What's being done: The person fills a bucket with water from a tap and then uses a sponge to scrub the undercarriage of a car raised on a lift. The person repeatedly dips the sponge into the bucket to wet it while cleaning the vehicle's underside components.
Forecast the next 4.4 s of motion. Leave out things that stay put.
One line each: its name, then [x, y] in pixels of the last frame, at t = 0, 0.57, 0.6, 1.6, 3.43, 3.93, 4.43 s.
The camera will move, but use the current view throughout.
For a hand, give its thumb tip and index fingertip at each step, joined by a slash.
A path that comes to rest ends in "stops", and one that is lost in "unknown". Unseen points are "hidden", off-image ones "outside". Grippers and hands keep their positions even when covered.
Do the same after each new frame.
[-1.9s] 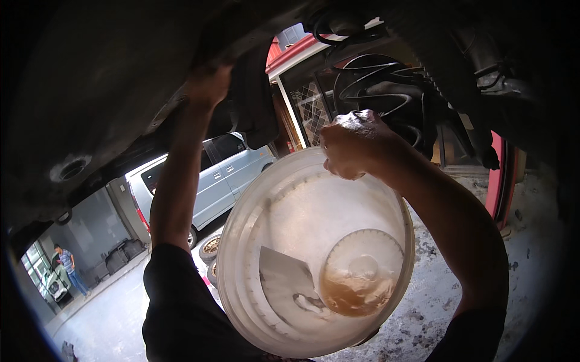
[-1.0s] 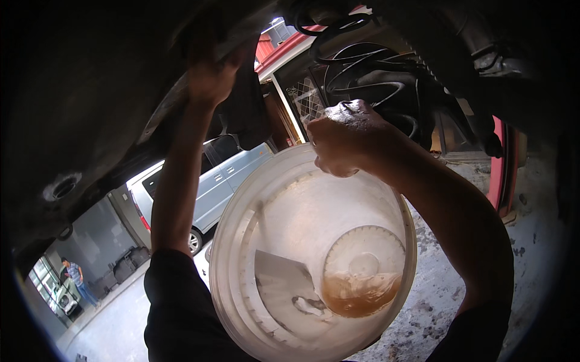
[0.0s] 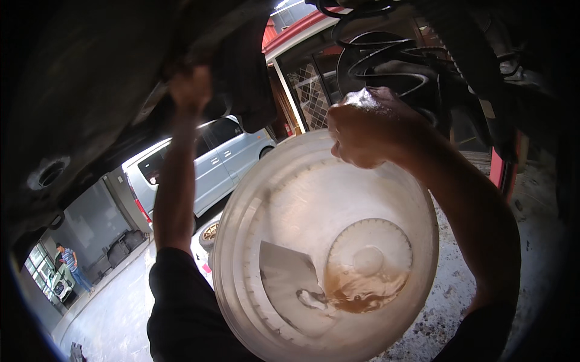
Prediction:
small dark scrubbing sponge: [183, 65] [163, 86] [164, 86] hidden [216, 26] [173, 77] [140, 97]
left hand: [211, 61]/[196, 49] [174, 76]/[162, 74] [171, 80]/[160, 76] [344, 296]/[347, 293] [229, 30]/[217, 18] [198, 62]/[195, 52] [155, 85]/[151, 79]
right hand: [339, 154]/[351, 143] [358, 148]/[367, 141] [358, 147]/[365, 139] [368, 147]/[354, 131] [360, 149]/[350, 132] [346, 150]/[358, 141] [341, 151]/[349, 134]

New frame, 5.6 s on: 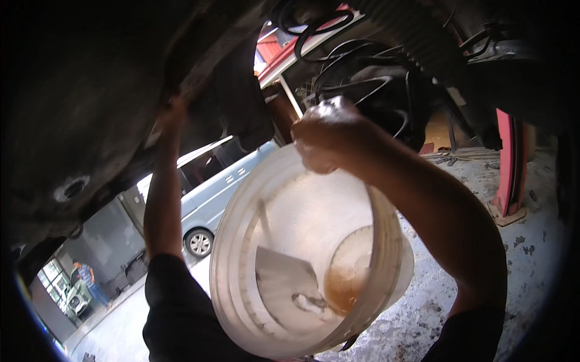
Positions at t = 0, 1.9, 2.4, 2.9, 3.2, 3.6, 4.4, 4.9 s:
translucent white plastic bucket: [308, 249] [314, 246] [310, 247] [309, 250] [305, 250] [300, 257] [311, 245] [306, 248]
small dark scrubbing sponge: [172, 94] [219, 66] [231, 45] [208, 61] [191, 87] [141, 110] [171, 119] [178, 108]
left hand: [190, 83]/[184, 71] [216, 70]/[209, 60] [233, 60]/[220, 47] [227, 67]/[215, 53] [202, 81]/[194, 77] [184, 96]/[172, 97] [181, 104]/[172, 102] [180, 104]/[169, 97]
right hand: [327, 159]/[316, 146] [328, 153]/[322, 146] [331, 154]/[332, 148] [331, 158]/[333, 147] [322, 157]/[326, 145] [330, 156]/[331, 142] [321, 157]/[329, 148] [317, 158]/[327, 151]

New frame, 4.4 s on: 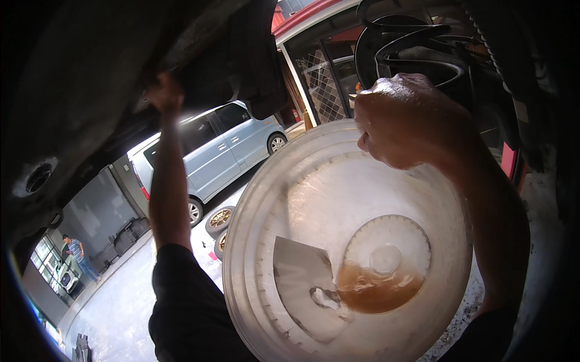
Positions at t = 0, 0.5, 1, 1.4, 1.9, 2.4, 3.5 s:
small dark scrubbing sponge: [159, 80] [168, 65] [192, 31] [191, 36] [157, 76] [147, 99] [358, 260]
left hand: [172, 62]/[161, 60] [171, 58]/[158, 52] [205, 41]/[176, 37] [211, 43]/[186, 31] [173, 61]/[161, 56] [160, 92]/[161, 87] [361, 262]/[368, 260]
right hand: [366, 135]/[375, 126] [363, 136]/[374, 129] [371, 144]/[382, 129] [376, 140]/[385, 124] [372, 138]/[386, 133] [379, 133]/[385, 123] [377, 131]/[366, 119]

